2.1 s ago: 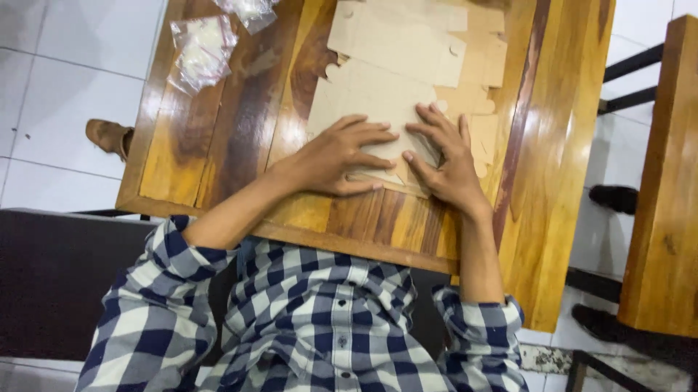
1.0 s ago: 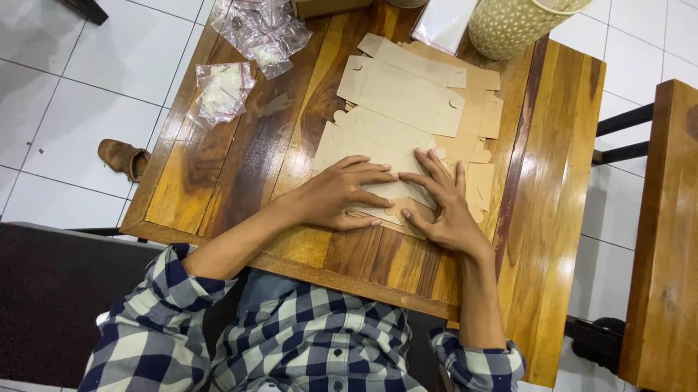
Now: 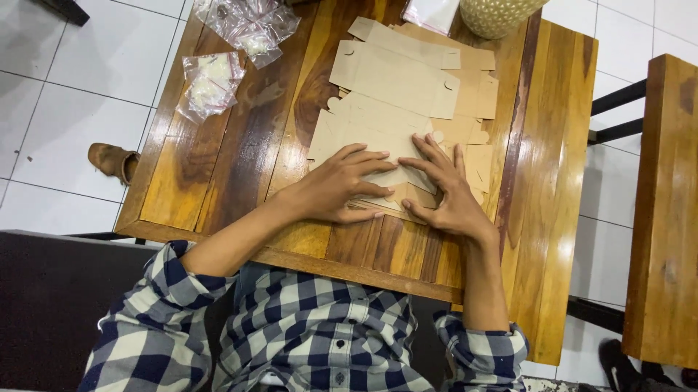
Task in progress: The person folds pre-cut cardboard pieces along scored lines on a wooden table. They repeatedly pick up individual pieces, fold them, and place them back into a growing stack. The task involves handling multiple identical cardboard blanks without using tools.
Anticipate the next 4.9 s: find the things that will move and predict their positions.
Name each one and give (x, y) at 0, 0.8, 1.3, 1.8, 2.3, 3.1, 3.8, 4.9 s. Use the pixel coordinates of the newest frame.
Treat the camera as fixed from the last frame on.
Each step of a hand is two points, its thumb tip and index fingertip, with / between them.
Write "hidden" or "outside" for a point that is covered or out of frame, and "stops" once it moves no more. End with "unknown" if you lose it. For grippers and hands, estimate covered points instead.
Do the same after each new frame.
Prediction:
left hand: (379, 215)/(387, 197) (383, 213)/(383, 194) (374, 207)/(382, 193) (306, 172)/(332, 134) (334, 167)/(336, 113) (338, 173)/(338, 104) (329, 187)/(333, 106) (338, 162)/(333, 104)
right hand: (400, 205)/(396, 161) (397, 189)/(399, 154) (393, 208)/(394, 158) (353, 168)/(337, 139) (344, 156)/(328, 134) (342, 172)/(330, 137) stops

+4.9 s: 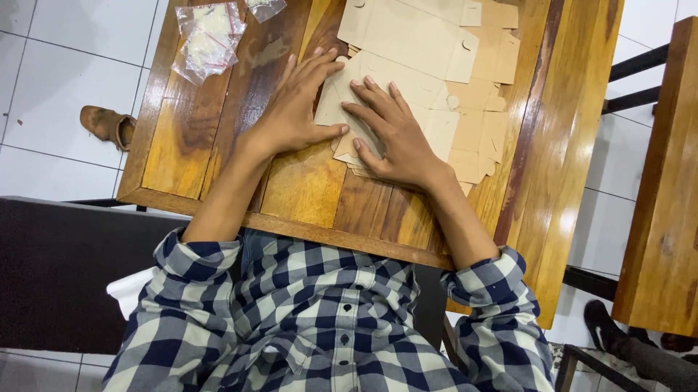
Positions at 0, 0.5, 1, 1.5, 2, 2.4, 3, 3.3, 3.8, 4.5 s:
left hand: (349, 130)/(344, 64) (343, 143)/(348, 69) (336, 149)/(347, 68) (338, 160)/(349, 69) (342, 153)/(345, 64) (344, 149)/(367, 120) (351, 133)/(349, 122) (357, 111)/(345, 98) (360, 111)/(362, 91) (398, 191)/(416, 131)
right hand: (354, 140)/(342, 103) (355, 140)/(342, 103) (354, 140)/(341, 103) (354, 139)/(342, 103) (356, 141)/(343, 103) (413, 128)/(389, 120) (432, 155)/(428, 149) (426, 146)/(452, 145) (426, 146)/(434, 127) (422, 140)/(425, 99)

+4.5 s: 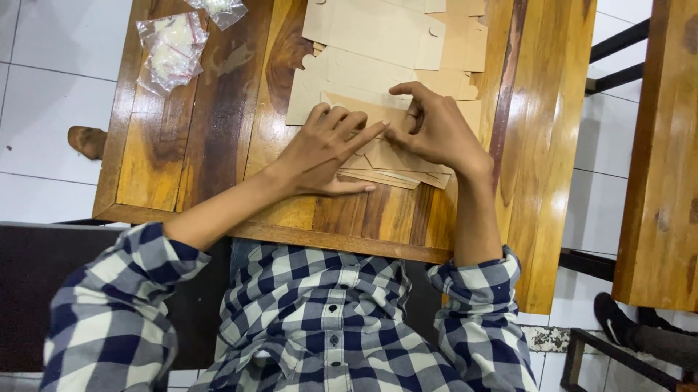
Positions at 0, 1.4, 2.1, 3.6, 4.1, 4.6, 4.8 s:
left hand: (372, 187)/(384, 126) (374, 167)/(384, 134) (377, 168)/(387, 135) (379, 156)/(378, 132) stops
right hand: (391, 134)/(391, 94) (392, 130)/(396, 72) (402, 114)/(401, 70) (399, 121)/(401, 68) (405, 111)/(402, 69) (392, 137)/(402, 68) (392, 137)/(402, 68)

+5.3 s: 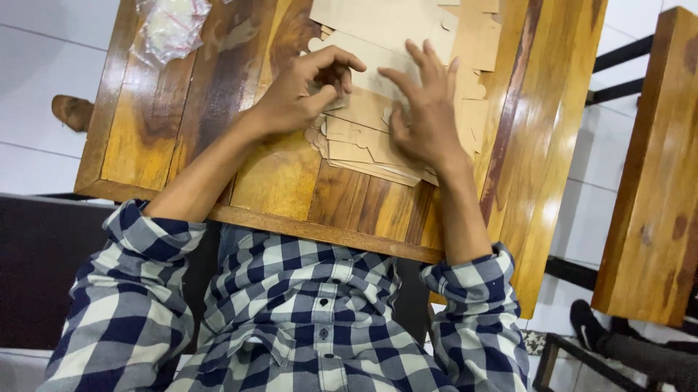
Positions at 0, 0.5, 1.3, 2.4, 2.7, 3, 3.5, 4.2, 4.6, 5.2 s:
tan die-cut cardboard box blank: (378, 52) (371, 52) (371, 48) (375, 46) (376, 46) (375, 47) (374, 46) (376, 49) (377, 51) (393, 83)
left hand: (334, 86)/(361, 76) (331, 96)/(337, 52) (330, 104)/(336, 41) (329, 97)/(337, 39) (332, 79)/(330, 37) (331, 86)/(330, 37) (329, 102)/(333, 38) (336, 123)/(330, 76) (316, 104)/(328, 93) (350, 171)/(369, 169)
right hand: (394, 103)/(378, 73) (376, 114)/(343, 81) (373, 116)/(336, 97) (368, 115)/(336, 98) (368, 114)/(336, 97) (368, 113)/(336, 98) (367, 113)/(336, 98) (395, 130)/(396, 89) (424, 128)/(420, 126) (472, 163)/(471, 160)

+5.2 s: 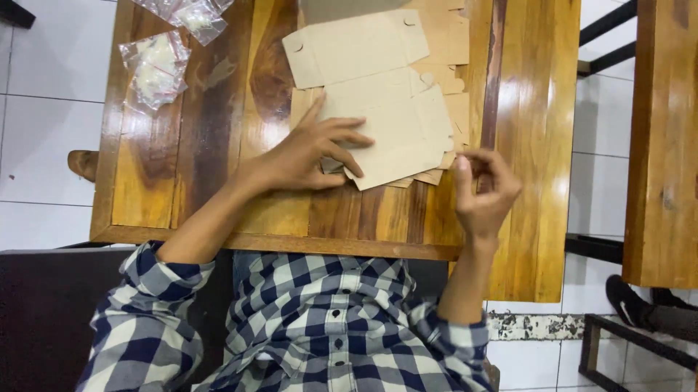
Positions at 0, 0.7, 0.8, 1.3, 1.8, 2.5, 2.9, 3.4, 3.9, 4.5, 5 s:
tan die-cut cardboard box blank: (369, 93) (345, 111) (333, 98) (317, 65) (316, 69) (315, 70) (315, 70) (315, 71) (315, 70) (311, 69) (309, 68)
left hand: (342, 182)/(359, 178) (399, 186)/(418, 180) (400, 175)/(418, 166) (374, 130)/(381, 123) (361, 156)/(369, 121) (365, 101)/(364, 107) (365, 103)/(365, 107) (365, 105)/(367, 107) (366, 113)/(368, 112) (362, 108)/(367, 105) (362, 107)/(365, 108)
right hand: (459, 157)/(457, 154) (434, 126)/(436, 106) (429, 107)/(432, 84) (407, 128)/(392, 104) (399, 124)/(404, 121) (385, 122)/(389, 118) (381, 117)/(389, 120) (377, 116)/(386, 118) (377, 115)/(388, 117) (378, 106)/(384, 109) (377, 109)/(385, 109)

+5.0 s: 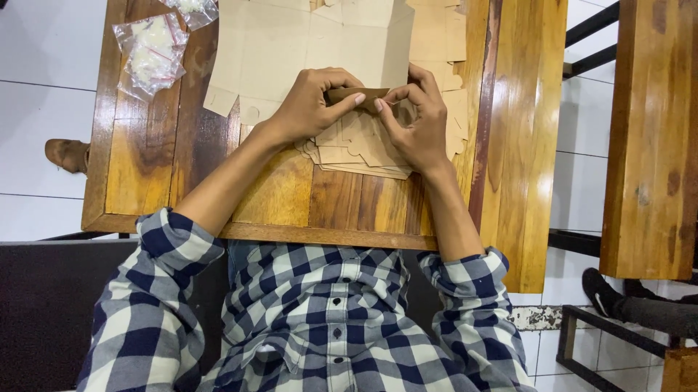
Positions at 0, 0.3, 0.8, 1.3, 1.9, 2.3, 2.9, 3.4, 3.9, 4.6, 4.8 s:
tan die-cut cardboard box blank: (312, 57) (313, 56) (320, 62) (327, 67) (323, 67) (319, 64) (378, 90) (351, 89) (346, 96) stops
left hand: (364, 98)/(366, 99) (364, 98)/(365, 99) (367, 128)/(370, 125) (359, 130)/(358, 65) (351, 124)/(344, 45) (345, 120)/(345, 29) (367, 129)/(377, 82) (350, 121)/(349, 97) (355, 112)/(363, 72) (364, 133)/(366, 64) (362, 135)/(365, 66)
right hand: (378, 101)/(386, 101) (378, 101)/(387, 100) (405, 98)/(404, 110) (417, 102)/(432, 57) (400, 79)/(415, 28) (369, 51)/outside (450, 106)/(465, 58) (343, 94)/(342, 69) (380, 76)/(372, 57) (373, 125)/(406, 29) (373, 112)/(406, 30)

